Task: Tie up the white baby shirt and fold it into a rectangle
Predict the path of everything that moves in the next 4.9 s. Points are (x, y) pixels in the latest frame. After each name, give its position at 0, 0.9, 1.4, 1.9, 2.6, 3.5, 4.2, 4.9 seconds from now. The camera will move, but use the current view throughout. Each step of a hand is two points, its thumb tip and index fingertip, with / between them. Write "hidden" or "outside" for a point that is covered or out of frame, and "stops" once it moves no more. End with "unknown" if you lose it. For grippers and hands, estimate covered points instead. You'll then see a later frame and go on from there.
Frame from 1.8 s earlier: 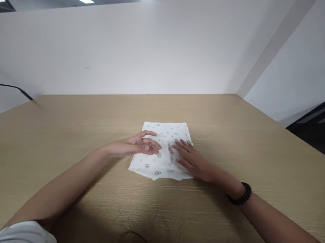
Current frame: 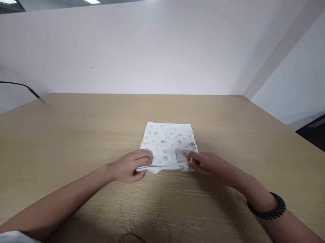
white patterned baby shirt: (169, 148) (169, 149) (171, 151) (175, 153) (175, 154) (174, 152) (173, 151) (171, 151)
left hand: (145, 171)/(153, 167) (145, 169)/(157, 156) (145, 164)/(158, 159) (149, 158)/(154, 157) (150, 151)/(146, 137) (149, 156)/(153, 140) (145, 151)/(143, 149) (144, 153)/(138, 154)
right hand: (193, 166)/(192, 166) (200, 159)/(190, 158) (205, 150)/(195, 154) (208, 147)/(196, 148) (199, 145)/(196, 147) (195, 156)/(198, 144) (197, 154)/(206, 161) (200, 160)/(200, 154)

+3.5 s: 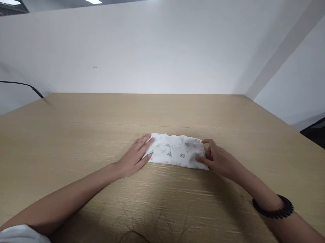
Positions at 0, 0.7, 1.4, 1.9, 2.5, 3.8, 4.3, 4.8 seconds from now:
left hand: (151, 155)/(155, 140) (147, 150)/(144, 148) (146, 153)/(140, 153) (146, 153)/(141, 155) (148, 155)/(144, 154) unknown
right hand: (197, 156)/(201, 144) (200, 154)/(209, 161) (203, 160)/(203, 154) (204, 161)/(208, 155) (204, 164)/(205, 153) (202, 147)/(202, 148) (201, 145)/(202, 148) (190, 155)/(189, 139)

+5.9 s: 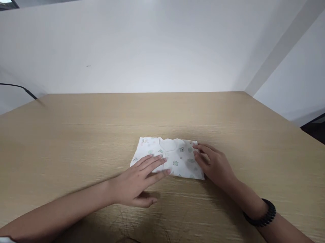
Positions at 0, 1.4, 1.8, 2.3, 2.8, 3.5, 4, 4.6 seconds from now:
white patterned baby shirt: (169, 159) (168, 156) (168, 156) (169, 154) (172, 155) (171, 163) stops
left hand: (155, 200)/(172, 172) (156, 197)/(169, 168) (157, 181)/(160, 153) (150, 164)/(151, 146) (144, 158)/(147, 153) (152, 170)/(157, 149) (145, 154)/(144, 139) (146, 153)/(146, 148)
right hand: (195, 152)/(192, 148) (190, 156)/(194, 140) (185, 160)/(190, 138) (191, 159)/(191, 146) (198, 157)/(197, 149) (180, 173)/(179, 152) (201, 154)/(206, 144) (200, 157)/(204, 157)

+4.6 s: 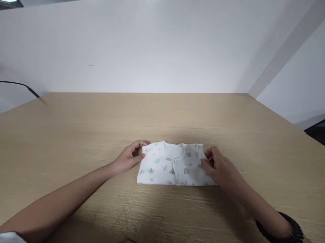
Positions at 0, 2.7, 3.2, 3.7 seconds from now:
white patterned baby shirt: (174, 165) hidden hidden (172, 238)

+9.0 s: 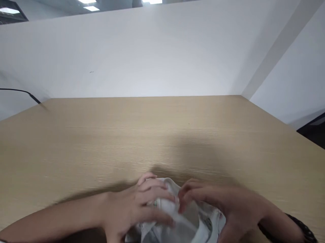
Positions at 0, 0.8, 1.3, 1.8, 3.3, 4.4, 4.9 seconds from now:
white patterned baby shirt: (178, 219) (175, 222) (169, 217) (175, 175) (174, 177) stops
left hand: outside/(173, 220) (142, 196)/(139, 185) (115, 174)/(114, 184) (125, 136)/(125, 137) (163, 145)/(166, 147) (166, 152)/(167, 150) (167, 149)/(168, 150)

